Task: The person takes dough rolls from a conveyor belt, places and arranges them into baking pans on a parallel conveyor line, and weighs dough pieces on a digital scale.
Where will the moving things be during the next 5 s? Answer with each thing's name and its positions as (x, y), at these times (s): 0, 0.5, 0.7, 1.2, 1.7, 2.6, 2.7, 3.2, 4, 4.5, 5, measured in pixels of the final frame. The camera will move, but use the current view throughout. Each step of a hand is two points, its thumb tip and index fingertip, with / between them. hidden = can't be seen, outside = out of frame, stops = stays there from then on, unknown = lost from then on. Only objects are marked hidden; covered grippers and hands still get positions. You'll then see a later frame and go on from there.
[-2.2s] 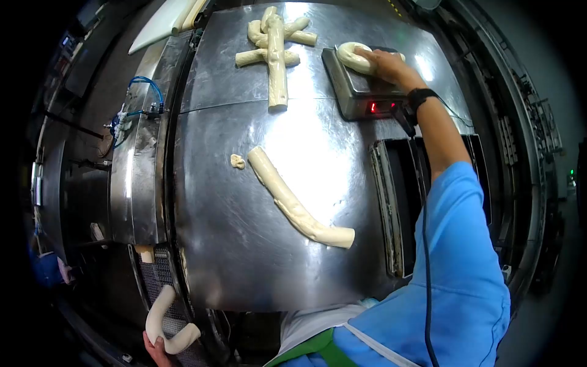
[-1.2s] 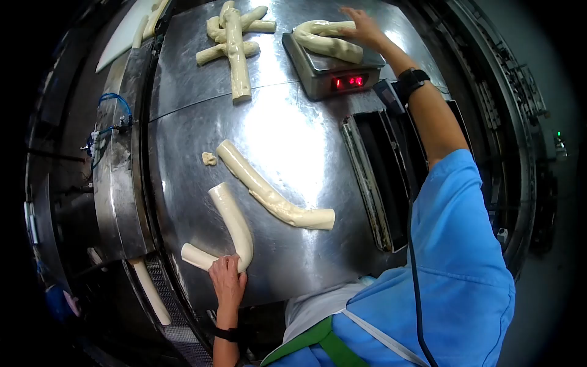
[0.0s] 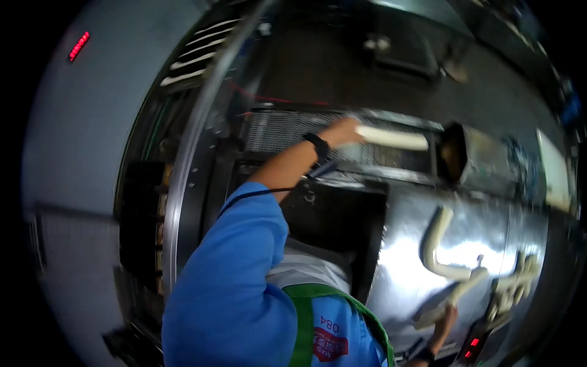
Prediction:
curved dough roll: (431, 252) hidden hidden hidden hidden (421, 239) (424, 238) (397, 260) (90, 255) (90, 255) (99, 274)
wrinkled dough roll: (451, 296) (303, 133) (99, 137) (136, 196) (137, 155) (101, 243) stops
long dough roll: (390, 138) (86, 189) (85, 197) (130, 214) (126, 172) (102, 260) stops
long dough roll: hidden hidden hidden hidden (330, 148) (330, 148) (330, 148) (236, 179) (105, 257) (119, 268) (109, 311)
long dough roll: hidden hidden hidden hidden hidden hidden hidden (312, 203) (317, 163) (318, 150) (166, 140)
left hand: (361, 142)/(358, 134) (149, 147)/(154, 138) (107, 190)/(110, 184) (158, 220)/(149, 216) (164, 183)/(156, 177) (188, 120)/(187, 114) (235, 128)/(234, 114) (230, 174)/(241, 170) (128, 245)/(125, 245) (145, 272)/(137, 265) (136, 271)/(130, 264)
right hand: (450, 306)/(455, 301) (350, 126)/(358, 116) (150, 111)/(155, 104) (161, 209)/(155, 205) (169, 166)/(160, 163) (408, 261)/(425, 243) (412, 266)/(429, 249) (388, 268)/(395, 259) (123, 216)/(126, 206) (314, 162)/(311, 138) (140, 132)/(140, 104)

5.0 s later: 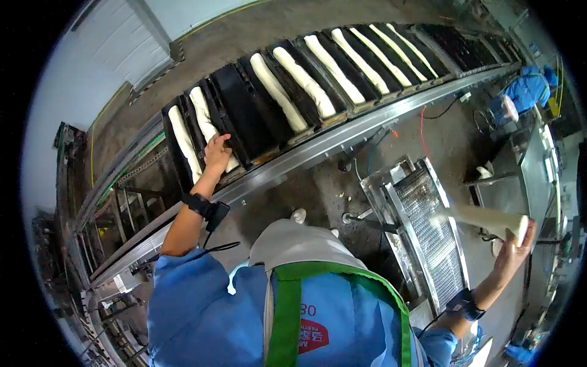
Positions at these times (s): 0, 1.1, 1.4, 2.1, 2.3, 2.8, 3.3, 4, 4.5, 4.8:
curved dough roll: (206, 124) (164, 142) (164, 142) (164, 142) (164, 142) (164, 142) hidden hidden hidden hidden
long dough roll: (486, 220) (188, 123) (187, 128) (171, 143) (171, 143) (171, 143) hidden hidden hidden hidden
long dough roll: hidden hidden (484, 267) (485, 264) (495, 231) (473, 62) (414, 65) (388, 73) (359, 64) (352, 58)
long dough roll: hidden hidden hidden hidden hidden hidden (485, 244) (477, 262) (495, 132) (394, 59)
left hand: (227, 151)/(227, 136) (208, 162)/(204, 143) (189, 152)/(188, 134) (386, 120)/(386, 115) (378, 126)/(376, 120) (393, 109)/(394, 95) (384, 85)/(385, 80) (364, 79)/(362, 76) (362, 83)/(357, 80) (360, 85)/(355, 81)
right hand: (508, 228)/(519, 216) (353, 186)/(347, 173) (420, 191)/(423, 181) (456, 237)/(460, 231) (485, 217)/(493, 209) (494, 81)/(496, 79) (427, 168)/(429, 161) (461, 245)/(468, 240) (539, 146)/(541, 140) (418, 69)/(418, 69)

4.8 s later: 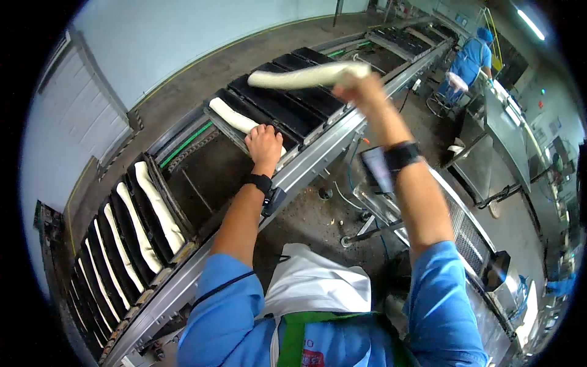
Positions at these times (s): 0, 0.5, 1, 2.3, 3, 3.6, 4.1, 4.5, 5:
long dough roll: (237, 119) (286, 117) (274, 103) (281, 95) (217, 172) stops
long dough roll: (307, 76) (239, 153) stops
long dough roll: hidden (486, 252) (489, 245) (321, 76) (321, 76) (301, 89) (275, 117) (262, 128) (264, 130)
long dough roll: hidden hidden hidden hidden (491, 251) (482, 244) (500, 214) (418, 90) (298, 120)
left hand: (278, 134)/(271, 132) (298, 125)/(293, 122) (281, 116)/(275, 112) (304, 114)/(298, 110) (285, 100)/(279, 93) (325, 105)/(315, 102) (321, 142)/(308, 140) (311, 150)/(301, 148) (314, 153)/(304, 149)
right hand: (346, 77)/(345, 77) (408, 230)/(408, 228) (472, 258)/(478, 246) (386, 123)/(381, 122) (466, 247)/(470, 242) (478, 246)/(482, 237) (520, 197)/(522, 194) (471, 105)/(463, 95) (366, 148)/(362, 150)

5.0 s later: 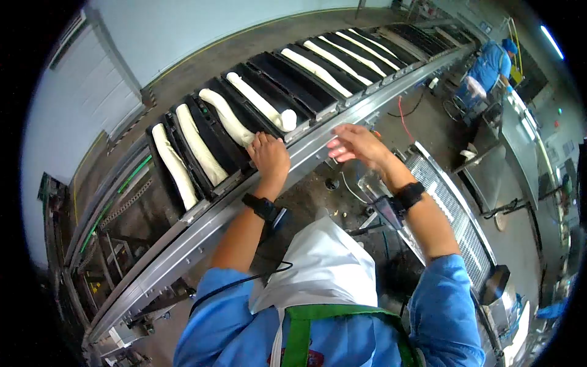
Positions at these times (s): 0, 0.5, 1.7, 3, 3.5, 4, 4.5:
long dough roll: (261, 103) (250, 108) (260, 95) (269, 92) stops
long dough roll: hidden hidden (493, 237) (289, 80) stops
long dough roll: hidden hidden hidden hidden (504, 210) (512, 161) (429, 42)
left hand: (279, 140)/(269, 137) (281, 135)/(279, 118) (305, 122)/(302, 121) (319, 101)/(320, 102) (349, 88)/(343, 90) (396, 90)/(392, 90) (408, 89)/(406, 88)
right hand: (338, 129)/(335, 133) (440, 262)/(438, 261) (493, 214)/(497, 210) (461, 165)/(456, 167) (496, 206)/(496, 198) (516, 147)/(517, 146) (458, 48)/(453, 48)

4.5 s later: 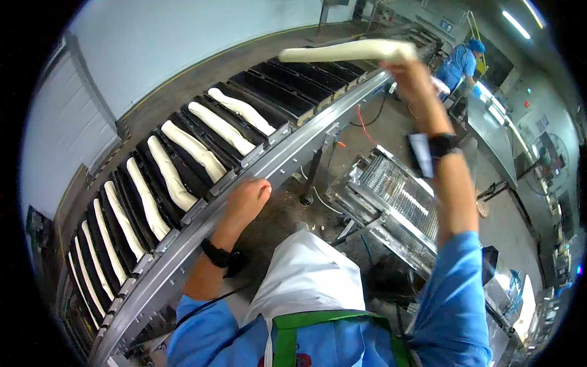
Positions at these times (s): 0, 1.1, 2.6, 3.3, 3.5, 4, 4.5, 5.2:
long dough roll: (349, 51) (272, 109) (272, 104) (275, 100) (276, 99) (278, 98) (282, 100) hidden
lumpy dough roll: hidden (493, 220) (290, 98) (292, 97) (295, 97) (317, 68) (458, 148) (478, 286)
left hand: (269, 189)/(266, 186) (302, 116)/(292, 116) (308, 117)/(302, 114) (298, 115)/(296, 108) (299, 115)/(297, 108) (300, 113)/(298, 108) (299, 107)/(298, 102) (309, 107)/(306, 103)
right hand: (398, 58)/(389, 58) (475, 223)/(476, 214) (347, 130)/(344, 129) (310, 110)/(307, 105) (311, 103)/(309, 98) (342, 58)/(341, 58) (487, 132)/(487, 133) (460, 277)/(466, 274)

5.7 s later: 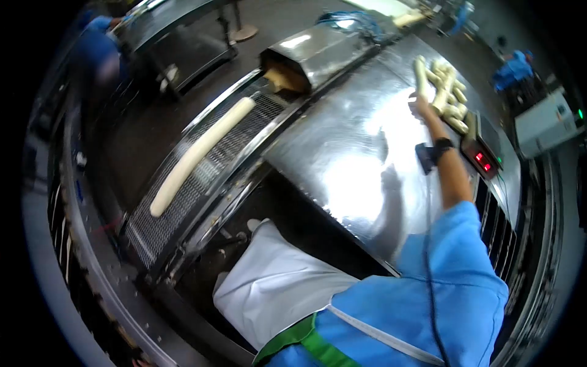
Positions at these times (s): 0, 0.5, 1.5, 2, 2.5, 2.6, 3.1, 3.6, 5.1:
lumpy dough roll: (420, 78) (246, 102) (99, 352) outside stops
long dough roll: (200, 154) (200, 154) (200, 154) (200, 154) (161, 182) (148, 200) hidden hidden hidden
left hand: (137, 362)/(133, 361) (140, 364)/(136, 362) outside outside outside outside outside outside outside
right hand: (418, 98)/(418, 93) (268, 112)/(251, 107) unknown

